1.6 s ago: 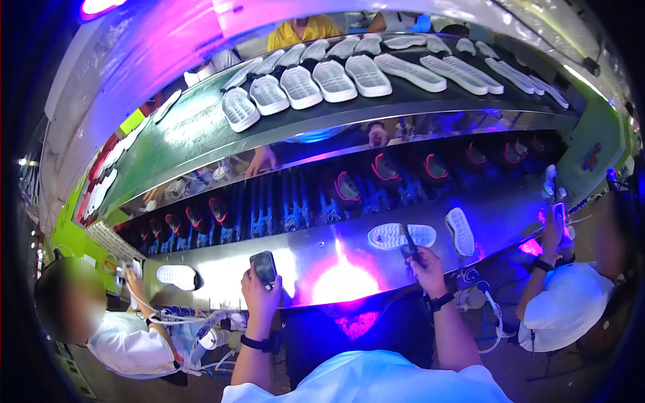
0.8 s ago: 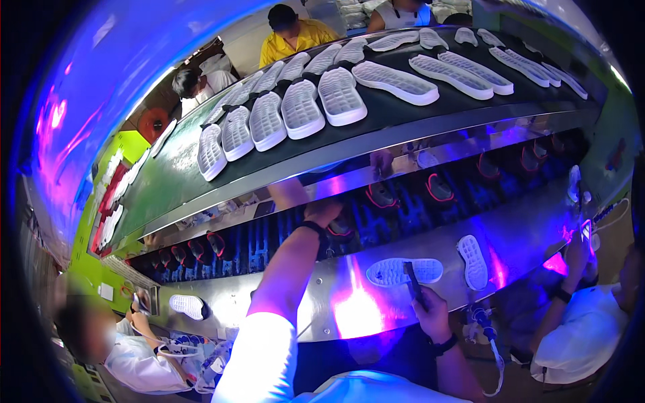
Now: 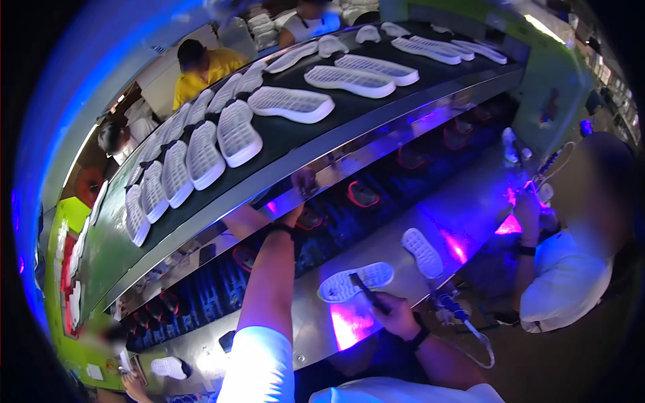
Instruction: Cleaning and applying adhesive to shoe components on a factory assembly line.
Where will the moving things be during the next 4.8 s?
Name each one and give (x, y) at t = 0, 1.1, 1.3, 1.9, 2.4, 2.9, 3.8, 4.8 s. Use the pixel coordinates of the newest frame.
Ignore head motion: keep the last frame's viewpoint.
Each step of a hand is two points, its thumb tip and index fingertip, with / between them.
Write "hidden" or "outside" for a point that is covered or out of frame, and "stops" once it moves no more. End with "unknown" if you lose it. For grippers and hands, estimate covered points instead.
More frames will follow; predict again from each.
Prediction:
glue brush with hose: (369, 293) (344, 337) (343, 328) (353, 346) (365, 356) (384, 362) (377, 307) (381, 319)
black shoe upper with red trim: (307, 216) (303, 378) (310, 373) (312, 372) (311, 373) (315, 370) (312, 321) (344, 355)
left hand: (302, 196)/(297, 192) (343, 391)/(312, 377) (341, 391)/(319, 377) (335, 393)/(323, 376) (342, 388)/(323, 368) (347, 370)/(323, 352) (336, 327)/(300, 294) (357, 376)/(346, 339)
right hand: (374, 308)/(374, 293) (352, 344)/(348, 332) (351, 336)/(349, 325) (359, 355)/(355, 342) (372, 364)/(366, 353) (387, 372)/(382, 362) (380, 321)/(376, 306) (388, 330)/(379, 318)

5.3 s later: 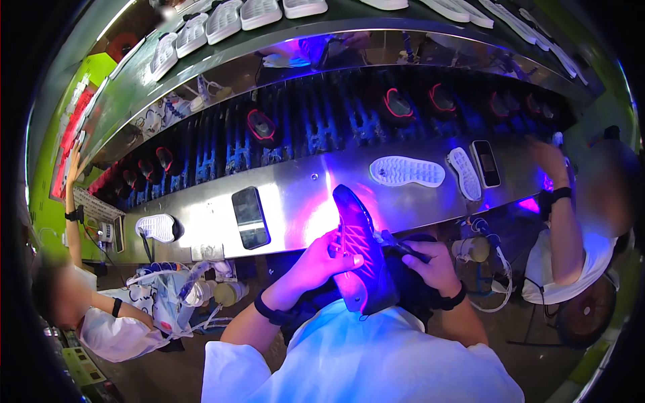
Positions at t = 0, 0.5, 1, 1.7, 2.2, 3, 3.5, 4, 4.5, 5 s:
glue brush with hose: (404, 248) (414, 268) (427, 248) (414, 225) (418, 236) (431, 195) (423, 185) (424, 188) (429, 186) (432, 183)
black shoe upper with red trim: (361, 252) (345, 239) (359, 234) (356, 240) (357, 242) (327, 155) (284, 126) stops
black shoe upper with red trim: (441, 98) (441, 98) (441, 98) (441, 98) (441, 98) (441, 98) (441, 98) (441, 98) (504, 98) (504, 121)
left hand: (361, 259)/(359, 236) (344, 244)/(337, 220) (344, 223)/(348, 220) (333, 232)/(359, 236) (333, 237)/(363, 240) (319, 138)/(312, 132) (317, 97)/(309, 97) (353, 92)/(343, 99) (410, 95)/(395, 96) (368, 132)/(384, 133)
right hand: (403, 258)/(401, 243) (419, 280)/(416, 265) (433, 261)/(430, 245) (424, 235)/(417, 215) (412, 245)/(408, 228) (429, 215)/(429, 199) (421, 204)/(423, 188) (421, 205)/(425, 189) (423, 200)/(430, 188) (427, 196)/(431, 183)

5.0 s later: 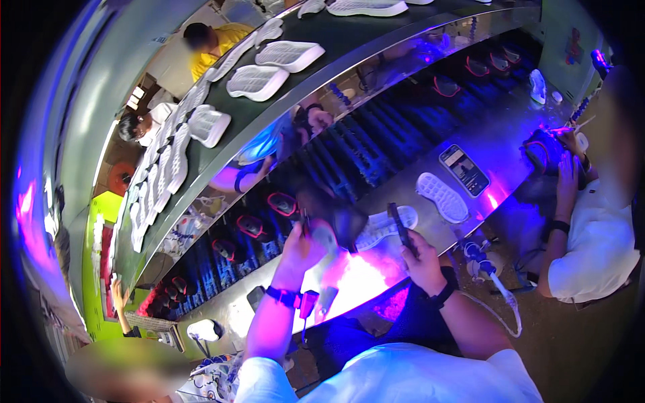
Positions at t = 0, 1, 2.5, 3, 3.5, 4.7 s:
glue brush with hose: (402, 230) (364, 283) (412, 321) (400, 280) (384, 260) (416, 307)
black shoe upper with red trim: (328, 224) (319, 329) (319, 319) (312, 287) (312, 289) (341, 313)
left hand: (298, 225)/(316, 215) (350, 349)/(334, 334) (363, 316)/(334, 293) (358, 290)/(318, 256) (343, 313)/(311, 269) (348, 314)/(349, 295)
right hand: (401, 247)/(402, 229) (369, 293)/(370, 281) (411, 335)/(407, 320) (402, 292)/(397, 276) (385, 273)/(382, 258) (421, 313)/(414, 301)

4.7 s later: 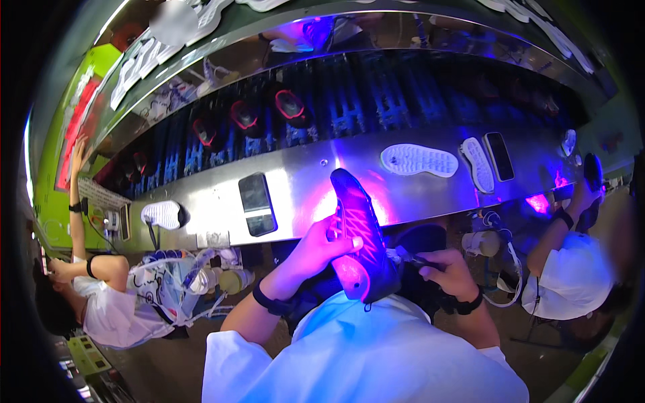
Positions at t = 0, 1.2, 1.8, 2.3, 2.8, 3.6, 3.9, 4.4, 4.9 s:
glue brush with hose: (415, 260) (437, 241) (427, 231) (415, 215) (432, 236) (402, 191) (431, 207) (441, 210) (436, 181)
black shoe upper with red trim: (361, 240) (364, 216) (357, 233) (355, 232) (376, 234) (362, 195) (328, 138) (304, 107) (304, 101)
left hand: (359, 243)/(358, 222) (361, 208)/(357, 193) (336, 217)/(359, 220) (331, 227)/(365, 235) (353, 228)/(391, 242) (358, 207)/(359, 172) (324, 118)/(310, 105) (320, 79)/(308, 70) (288, 261)/(298, 259)
right hand: (420, 267)/(415, 253) (442, 256)/(442, 240) (439, 245)/(436, 224) (424, 227)/(416, 204) (423, 241)/(421, 225) (411, 208)/(410, 189) (432, 225)/(431, 205) (441, 226)/(445, 208) (446, 208)/(452, 188)

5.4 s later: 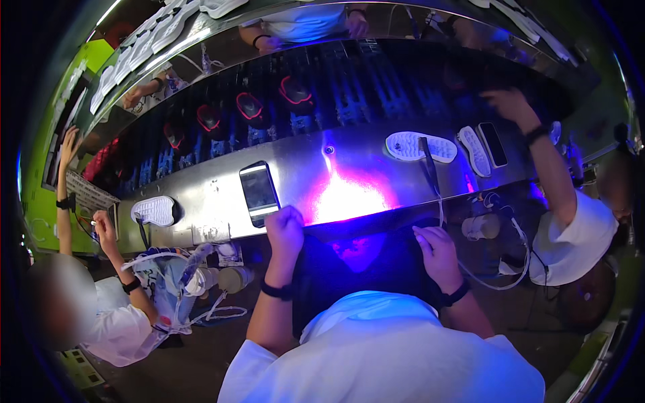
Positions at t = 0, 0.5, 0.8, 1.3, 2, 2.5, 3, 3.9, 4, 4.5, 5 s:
glue brush with hose: (429, 164) (429, 164) (429, 164) (429, 164) (429, 164) (429, 164) (429, 164) (429, 164) (429, 164) (435, 161) (441, 157)
left hand: (292, 222)/(299, 223) (312, 197)/(318, 202) (304, 196)/(311, 200) (301, 193)/(301, 198) (315, 192)/(315, 197) (317, 196)/(326, 198) (329, 199)/(336, 201) (327, 196)/(334, 197) (331, 196)/(338, 196) (320, 185)/(327, 186) (386, 88)/(400, 65)
right hand: (415, 239)/(415, 234) (421, 246)/(422, 245) (429, 237)/(426, 231) (423, 243)/(419, 240) (417, 278)/(444, 261) (432, 261)/(425, 257) (441, 267)/(430, 274) (429, 268)/(442, 256) (435, 267)/(443, 255) (433, 180)/(436, 164) (437, 177)/(437, 164)

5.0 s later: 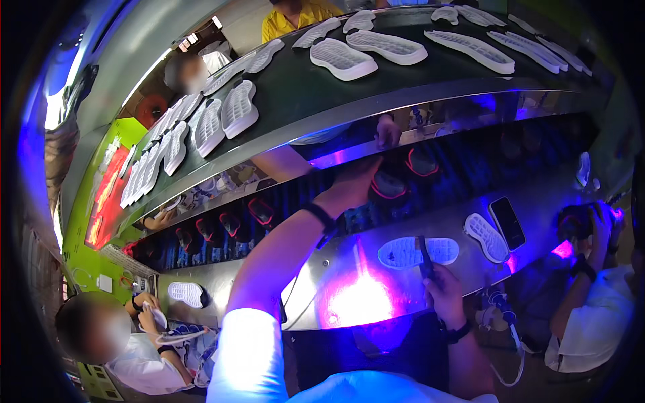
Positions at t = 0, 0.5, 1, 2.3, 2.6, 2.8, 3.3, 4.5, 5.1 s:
black shoe upper with red trim: (388, 184) (342, 186) (297, 204) (282, 210) stops
black shoe upper with red trim: (422, 161) (422, 161) (422, 161) (330, 315) (338, 313) (340, 317) (357, 322) (348, 321) (402, 317)
left hand: (367, 187)/(376, 158) (335, 192)/(342, 176) (286, 208)/(298, 192) (340, 319)/(326, 296) (288, 299)/(266, 287) (285, 303)/(259, 290) (366, 335)/(349, 315) (366, 336)/(350, 325) (415, 335)/(393, 313)
right hand: (425, 281)/(427, 265) (424, 282)/(427, 264) (426, 282)/(429, 265) (353, 278)/(357, 275) (358, 269)/(362, 274) (366, 275)/(368, 279) (368, 295)/(372, 296) (349, 297)/(352, 294) (422, 289)/(421, 289)

